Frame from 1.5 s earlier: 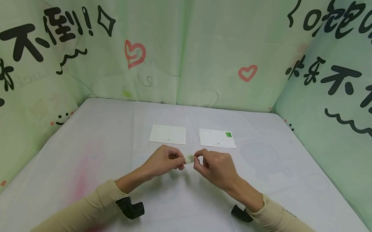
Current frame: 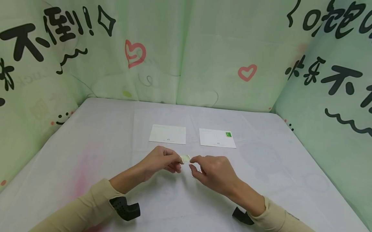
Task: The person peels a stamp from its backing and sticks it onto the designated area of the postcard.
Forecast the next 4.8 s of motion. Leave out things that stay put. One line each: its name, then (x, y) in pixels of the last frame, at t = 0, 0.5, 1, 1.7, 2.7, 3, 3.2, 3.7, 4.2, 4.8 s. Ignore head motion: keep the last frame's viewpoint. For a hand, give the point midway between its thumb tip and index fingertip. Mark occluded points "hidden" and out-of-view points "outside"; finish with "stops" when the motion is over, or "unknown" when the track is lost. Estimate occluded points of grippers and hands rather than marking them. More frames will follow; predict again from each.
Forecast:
green postage stamp: (185, 159) (186, 161) (188, 159) (191, 150) (190, 139) (189, 137) (189, 136) (187, 131) (186, 130) (183, 129)
left hand: (187, 162) (188, 164) (188, 162) (175, 153) (161, 139) (161, 135) (162, 134) stops
right hand: (197, 163) (196, 164) (199, 160) (201, 151) (199, 141) (198, 139) (198, 137) (196, 133) (194, 131) (192, 131)

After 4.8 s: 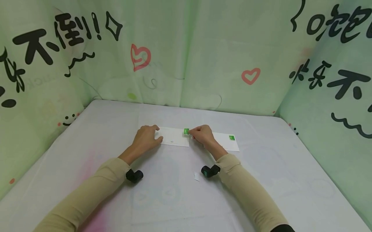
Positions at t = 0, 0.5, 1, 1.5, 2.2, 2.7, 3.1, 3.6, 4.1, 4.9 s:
right hand: (195, 134) (194, 133) (194, 134) (194, 135) (194, 135) (195, 131) (193, 132) (189, 133) (187, 135) (186, 137)

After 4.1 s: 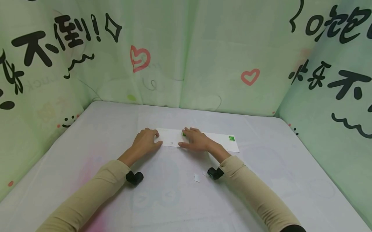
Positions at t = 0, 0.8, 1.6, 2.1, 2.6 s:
right hand: (187, 136) (186, 138) (187, 138) (190, 133) (198, 130)

